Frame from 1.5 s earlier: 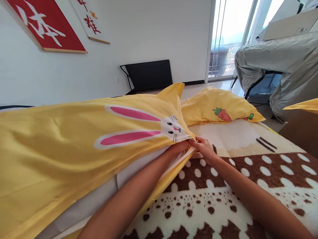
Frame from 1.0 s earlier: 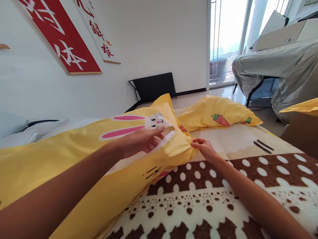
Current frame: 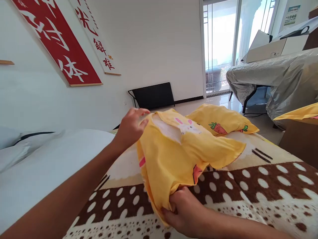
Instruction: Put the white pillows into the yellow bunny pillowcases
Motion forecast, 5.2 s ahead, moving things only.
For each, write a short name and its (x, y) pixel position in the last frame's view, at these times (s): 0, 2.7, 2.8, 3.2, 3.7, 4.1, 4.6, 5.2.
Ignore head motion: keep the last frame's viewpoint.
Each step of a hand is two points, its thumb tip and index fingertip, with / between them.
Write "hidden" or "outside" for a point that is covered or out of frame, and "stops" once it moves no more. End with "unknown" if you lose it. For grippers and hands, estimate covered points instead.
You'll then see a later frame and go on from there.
yellow bunny pillowcase with white pillow inside: (176, 153) hidden hidden (158, 184) (168, 197) (165, 197) (131, 196) (144, 156)

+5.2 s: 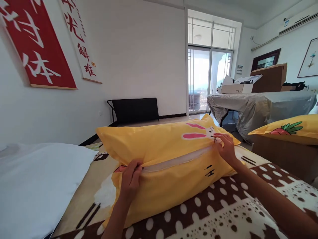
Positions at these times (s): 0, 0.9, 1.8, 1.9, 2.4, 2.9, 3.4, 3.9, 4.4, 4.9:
yellow bunny pillowcase with white pillow inside: (171, 163) (170, 158) (175, 158) (175, 159) (171, 161) (179, 154) (173, 154) (168, 152) stops
left hand: (141, 167)/(143, 171) (141, 173)/(146, 176) (147, 172)/(148, 177) (147, 169)/(146, 179) (147, 170)/(146, 180) (160, 171)/(167, 162) (183, 165)/(188, 168) (183, 157)/(186, 162) (187, 158)/(185, 164) (188, 157)/(185, 165)
right hand: (218, 144)/(212, 139) (148, 176)/(145, 184) (160, 173)/(162, 179) (160, 172)/(160, 180) (181, 166)/(179, 171) (187, 164)/(188, 173) (195, 169)/(194, 176) (201, 160)/(200, 167) (206, 151)/(205, 154) (208, 149)/(208, 152)

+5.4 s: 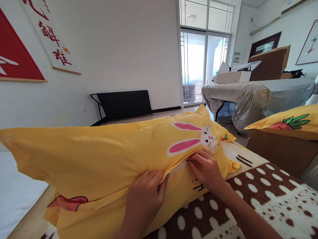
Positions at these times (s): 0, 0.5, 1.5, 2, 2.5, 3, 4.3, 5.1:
left hand: (165, 174)/(160, 187) (166, 174)/(160, 187) (165, 174)/(159, 186) (165, 173)/(159, 185) (164, 173)/(159, 185) (164, 173)/(159, 183) (166, 174)/(160, 186) (167, 180)/(161, 197)
right hand: (191, 161)/(191, 165) (193, 160)/(195, 165) (206, 152)/(209, 158) (208, 151)/(208, 155) (213, 147)/(216, 151) (214, 142)/(215, 146) (220, 141)/(220, 144) (219, 141)/(221, 146)

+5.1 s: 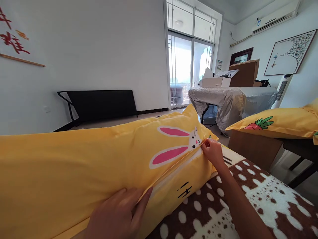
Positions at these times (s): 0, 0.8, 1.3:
yellow bunny pillowcase with white pillow inside: (117, 176) (113, 178) (105, 182)
left hand: (150, 190)/(142, 209) (149, 190)/(143, 208) (141, 200)/(142, 213)
right hand: (203, 143)/(206, 147) (205, 143)/(205, 142) (196, 161)/(187, 159)

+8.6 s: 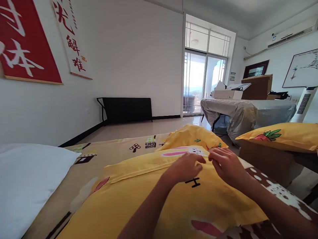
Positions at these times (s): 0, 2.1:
yellow bunny pillowcase with white pillow inside: (164, 193) (162, 181)
left hand: (200, 165)/(207, 164) (65, 149)/(55, 164)
right hand: (212, 155)/(210, 161) (232, 122)/(233, 127)

